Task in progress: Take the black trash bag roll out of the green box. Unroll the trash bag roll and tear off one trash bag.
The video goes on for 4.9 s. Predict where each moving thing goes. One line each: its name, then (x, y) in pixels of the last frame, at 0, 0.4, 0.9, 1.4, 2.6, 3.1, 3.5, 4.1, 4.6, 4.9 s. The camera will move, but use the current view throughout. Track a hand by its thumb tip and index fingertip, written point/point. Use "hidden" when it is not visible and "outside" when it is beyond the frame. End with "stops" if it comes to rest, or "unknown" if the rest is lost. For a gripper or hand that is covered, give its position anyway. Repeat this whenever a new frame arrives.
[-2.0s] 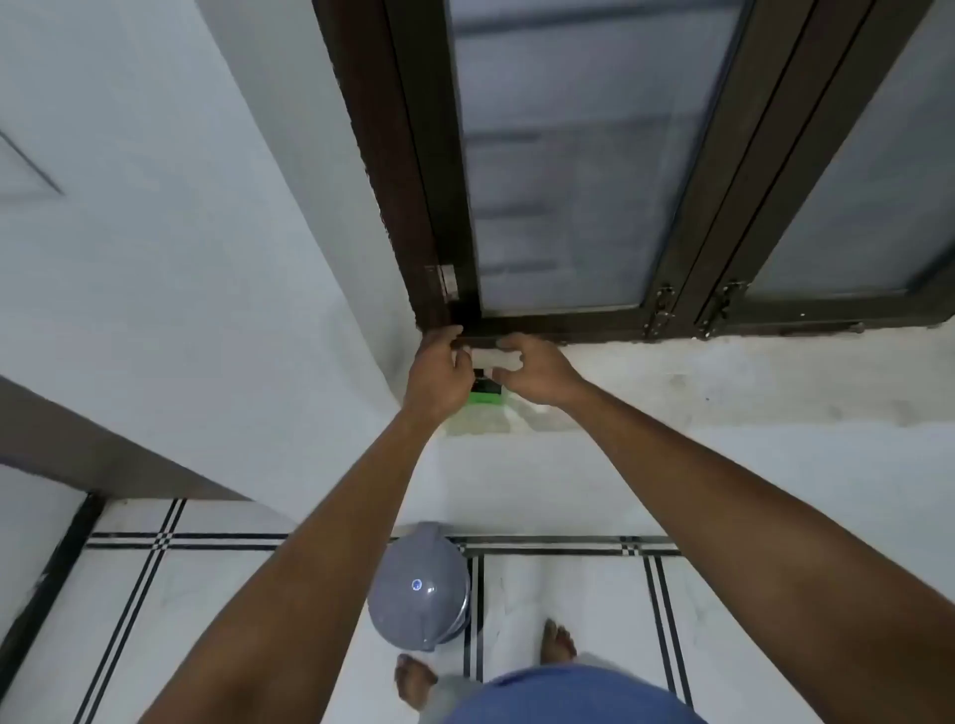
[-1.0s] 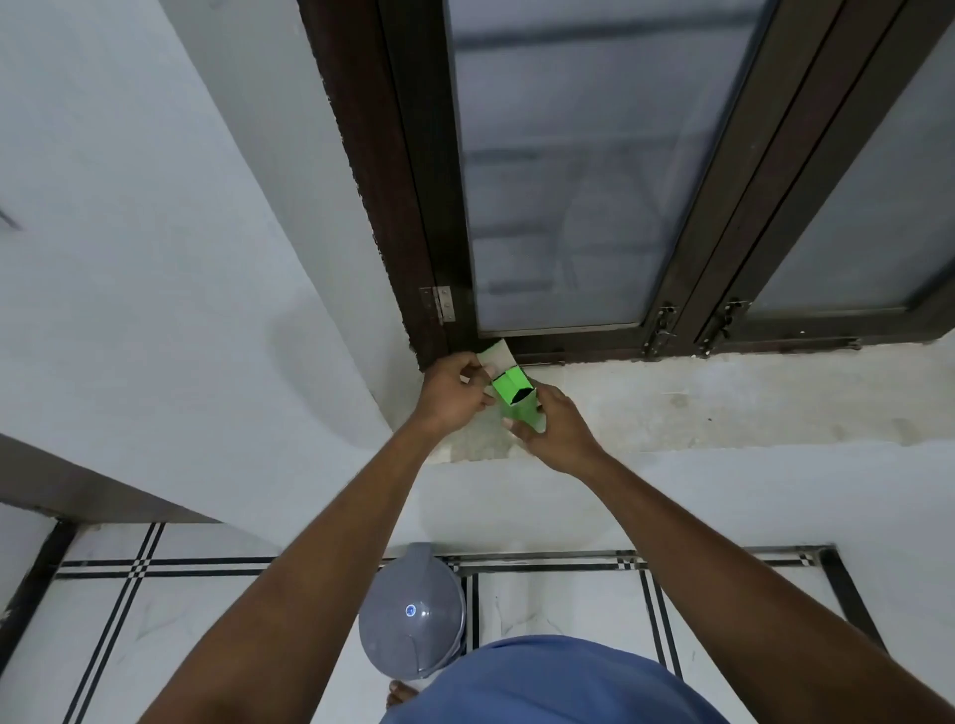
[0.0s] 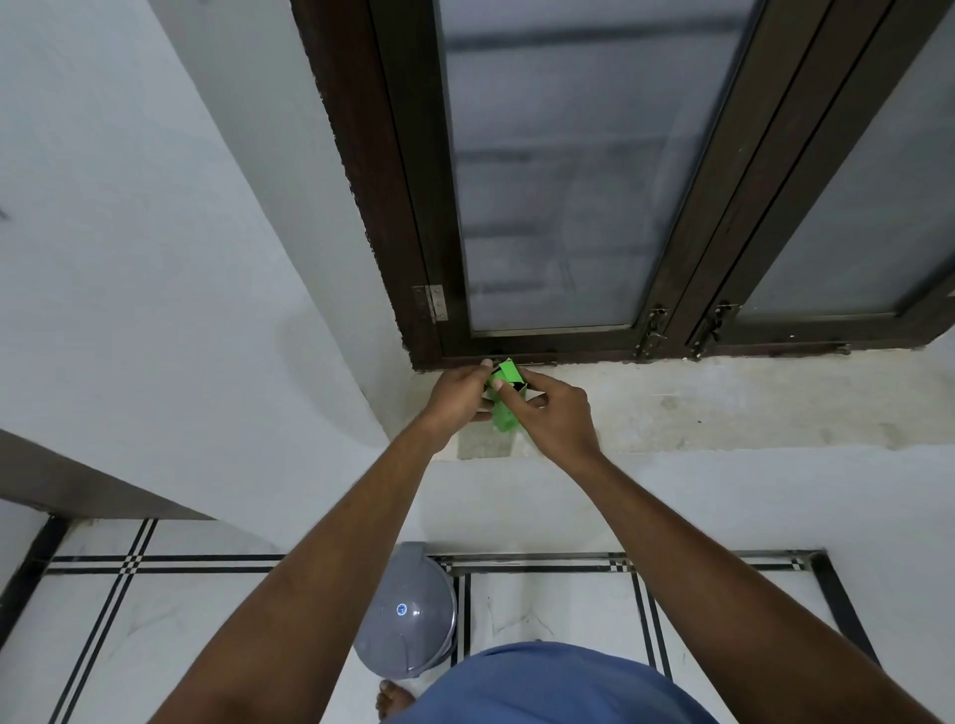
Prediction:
green and black cardboard box: (506, 397) (507, 400) (509, 401) (509, 401) (506, 398) (506, 393) (460, 396) (462, 415) stops
black trash bag roll: hidden (514, 382) (509, 383) (513, 382) (500, 374) (483, 349) (436, 304) (487, 366) (496, 364) (470, 362)
left hand: (486, 359)/(497, 368) (502, 362)/(498, 371) (488, 386)/(494, 377) (494, 389)/(491, 385) (507, 380)/(494, 372) (476, 328)/(466, 323) (415, 297)/(411, 300) (457, 322)/(458, 342) (488, 344)/(499, 350) (475, 340)/(490, 348)
right hand: (502, 380)/(513, 367) (531, 371)/(521, 391) (527, 385)/(519, 374) (499, 401)/(517, 369) (493, 395)/(508, 369) (495, 399)/(510, 369) (486, 429)/(500, 373) (497, 349)/(510, 328) (499, 356)/(491, 355) (527, 357)/(512, 362)

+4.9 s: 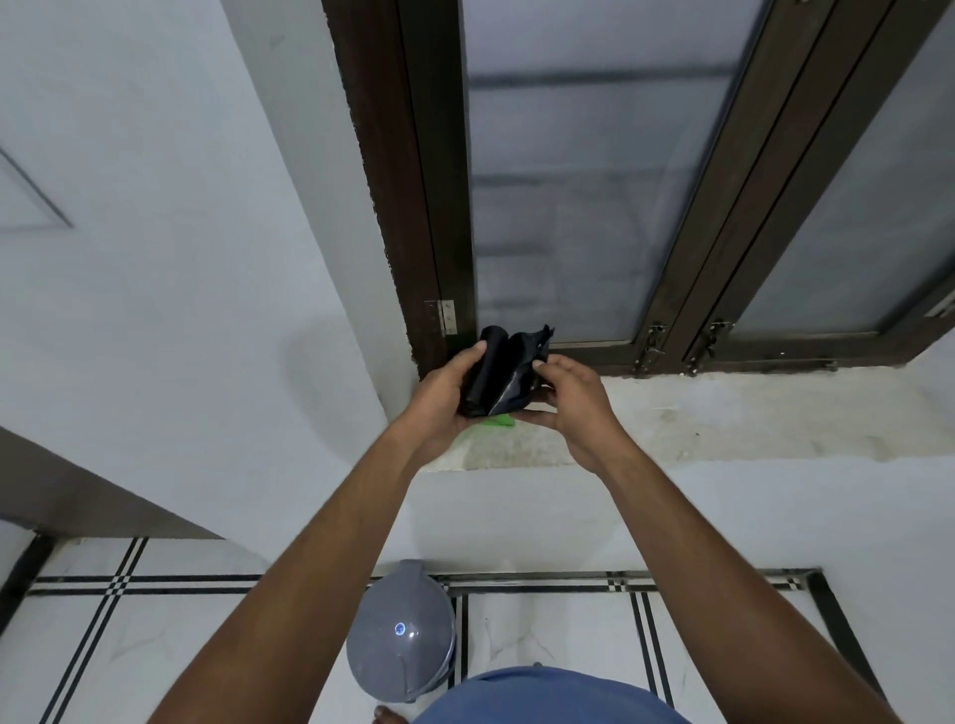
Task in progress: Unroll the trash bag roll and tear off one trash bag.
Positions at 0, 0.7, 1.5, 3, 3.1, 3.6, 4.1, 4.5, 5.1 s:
black trash bag roll: (482, 372) (475, 366) (467, 370) (471, 356) (470, 354) (464, 363) (456, 357) stops
single black trash bag: hidden (537, 374) (522, 377) (579, 404) (575, 400) (538, 408) (572, 426) (587, 406) (591, 412)
left hand: (487, 351)/(500, 359) (487, 339)/(492, 338) (482, 342)/(489, 344) (469, 318)/(489, 336) (464, 316)/(490, 333) (477, 320)/(483, 333) (477, 324)/(488, 334) (462, 325)/(470, 328) (475, 324)/(474, 329)
right hand: (536, 368)/(522, 372) (560, 350)/(545, 366) (534, 366)/(523, 379) (536, 372)/(534, 388) (535, 376)/(535, 389) (570, 362)/(549, 400) (502, 334)/(525, 349) (531, 331)/(545, 324) (536, 319)/(545, 321)

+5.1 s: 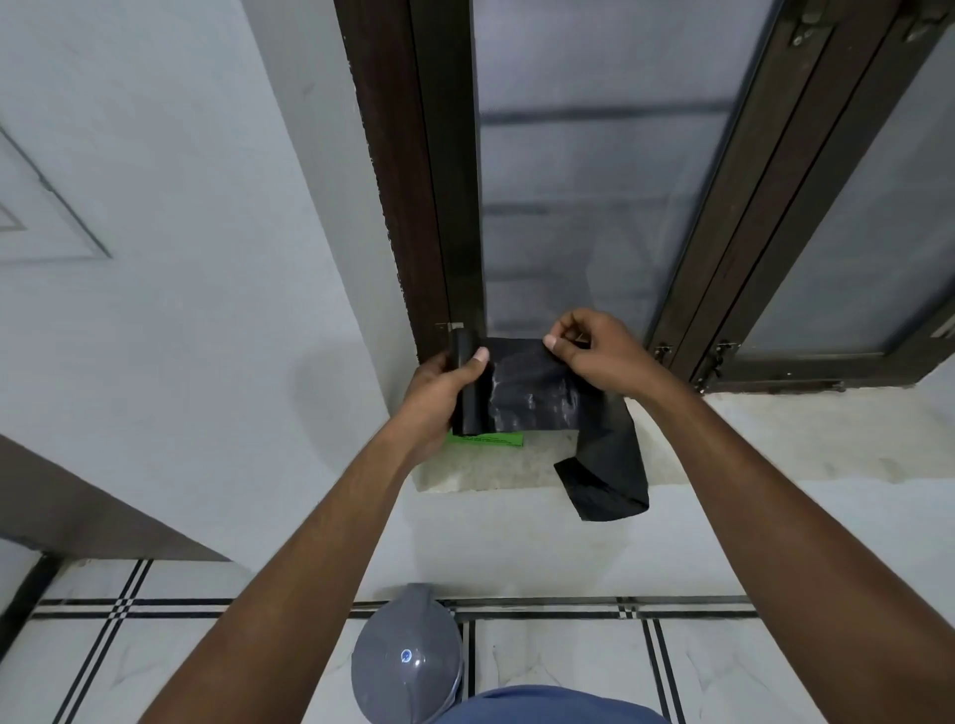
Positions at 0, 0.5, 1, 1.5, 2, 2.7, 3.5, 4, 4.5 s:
black trash bag roll: (466, 384) (464, 381) (457, 382) (451, 380) (438, 386) (447, 397) (459, 412) (448, 425) (446, 424)
left hand: (485, 347)/(484, 351) (479, 341)/(488, 348) (470, 345)/(478, 350) (445, 341)/(470, 353) (456, 353)/(448, 354) (492, 380)/(464, 369) (481, 378)/(465, 368) (499, 366)/(486, 374) (494, 368)/(491, 377)
right hand: (544, 341)/(553, 343) (513, 357)/(525, 343) (540, 341)/(540, 347) (554, 355)/(563, 360) (560, 365)/(568, 370) (557, 370)/(572, 377) (542, 368)/(550, 373) (510, 372)/(511, 376) (505, 364)/(505, 376)

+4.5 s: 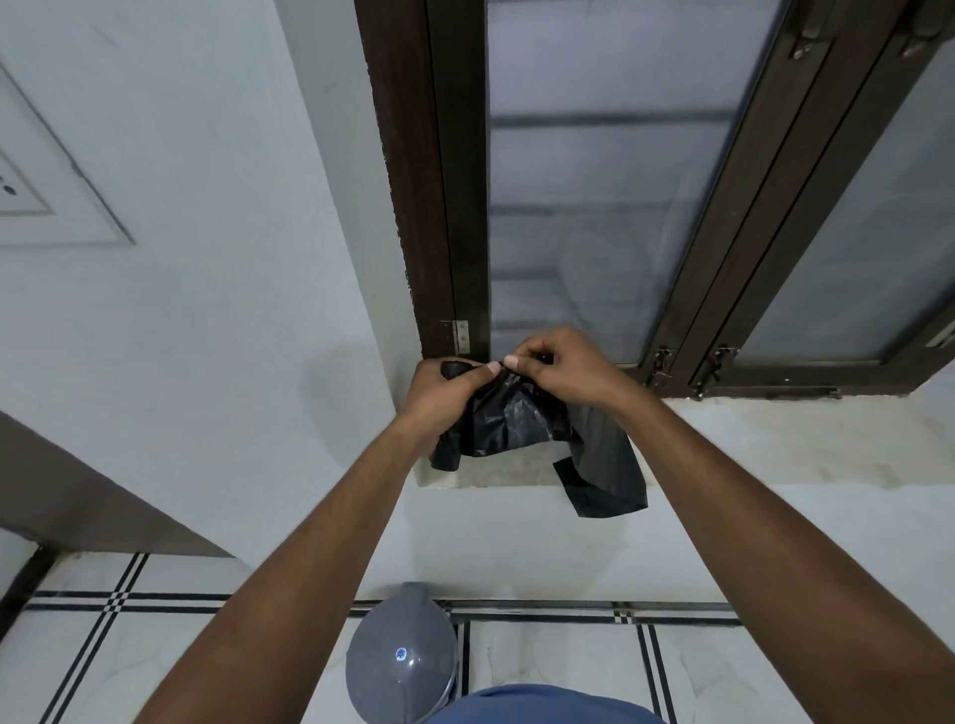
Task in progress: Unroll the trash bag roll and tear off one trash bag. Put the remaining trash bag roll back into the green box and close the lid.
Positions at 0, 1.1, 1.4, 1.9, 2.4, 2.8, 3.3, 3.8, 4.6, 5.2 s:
black trash bag roll: (449, 418) (454, 398) (464, 407) (484, 434) (504, 436) (511, 425) (506, 413) (491, 425) (486, 419) (503, 437)
single black trash bag: (592, 436) (600, 434) (593, 427) (590, 468) (582, 469) (601, 452) (625, 443) stops
left hand: (498, 365)/(494, 373) (475, 344)/(476, 350) (490, 353)/(485, 358) (508, 382)/(501, 388) (525, 390)/(520, 393) (530, 374)/(527, 385) (499, 341)/(514, 361) (489, 388)/(486, 392) (465, 402)/(479, 397) (511, 403)/(493, 416)
right hand: (509, 361)/(508, 372) (580, 322)/(574, 343) (554, 354)/(551, 343) (548, 426)/(576, 392) (589, 443)/(614, 440) (597, 390)/(620, 385) (533, 395)/(528, 401) (542, 409)/(538, 412) (512, 408)/(517, 412) (515, 438)/(519, 433)

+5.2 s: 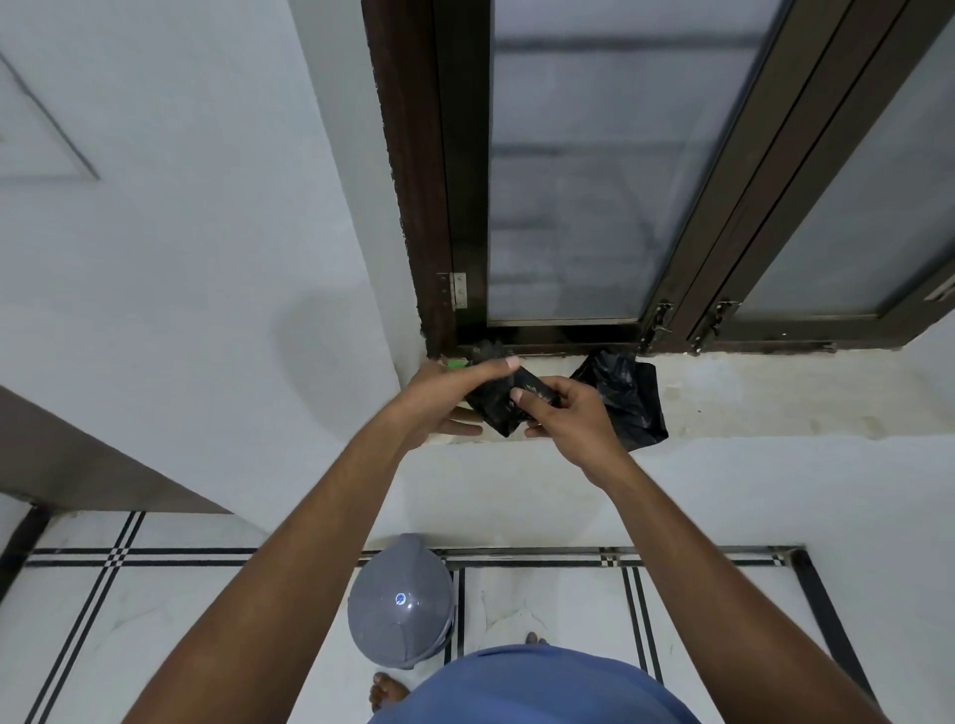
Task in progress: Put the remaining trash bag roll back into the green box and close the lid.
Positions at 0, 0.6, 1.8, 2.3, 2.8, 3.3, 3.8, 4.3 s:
green and black cardboard box: (457, 366) (457, 366) (457, 366) (457, 366) (479, 373) (495, 358) (499, 369) (485, 385)
black trash bag roll: (504, 393) (512, 370) (508, 372) (509, 402) (472, 421) (472, 371) (480, 285) (476, 301)
left hand: (514, 358)/(493, 372) (489, 366)/(496, 364) (496, 344)/(485, 339) (499, 368)/(510, 379) (461, 393)/(452, 391) (462, 339)/(448, 333) (476, 260)/(454, 242) (478, 278)/(457, 257)
right hand: (517, 394)/(520, 389) (535, 378)/(507, 387) (497, 394)/(498, 384) (510, 409)/(501, 409) (487, 404)/(494, 358) (493, 382)/(492, 318) (488, 354)/(495, 349) (477, 382)/(505, 337)

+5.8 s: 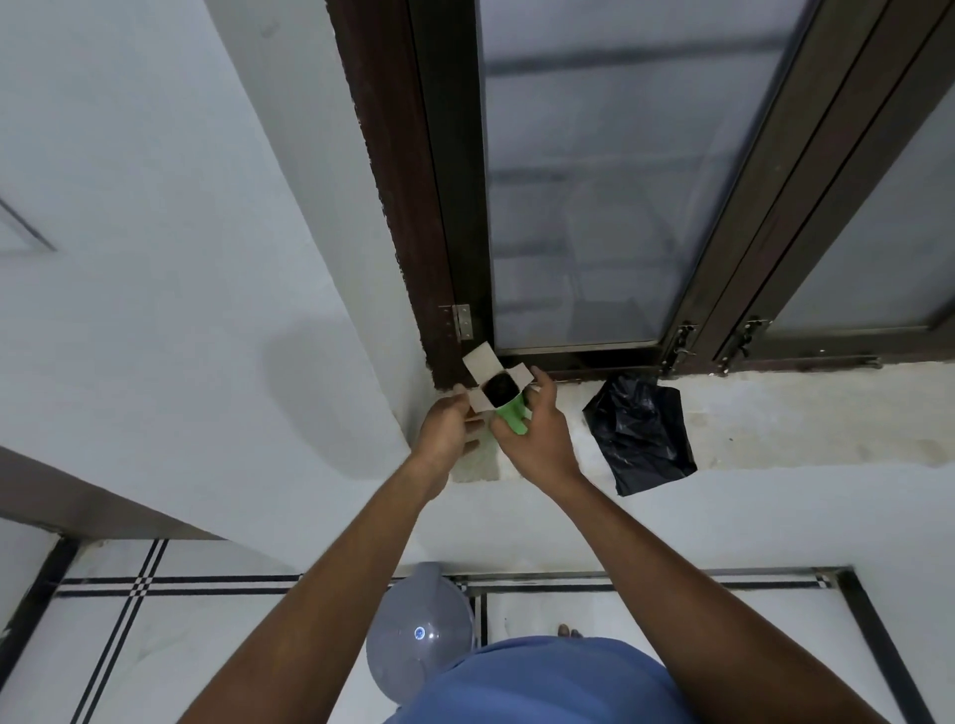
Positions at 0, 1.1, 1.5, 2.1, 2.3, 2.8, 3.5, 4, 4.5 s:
green and black cardboard box: (509, 403) (504, 412) (505, 413) (512, 407) (510, 407) (507, 411) (504, 412) (505, 416) (484, 418)
left hand: (460, 392)/(478, 398) (495, 393)/(492, 388) (482, 410)/(491, 388) (533, 416)/(511, 395) (532, 416)/(510, 397) (529, 422)/(506, 405) (531, 422)/(504, 404) (509, 400)/(489, 379) (464, 430)/(459, 443)
right hand: (492, 419)/(528, 373) (528, 394)/(515, 387) (511, 399)/(516, 381) (529, 395)/(539, 374) (527, 396)/(538, 375) (516, 406)/(529, 377) (510, 401)/(515, 386) (537, 396)/(527, 375) (508, 442)/(512, 407)

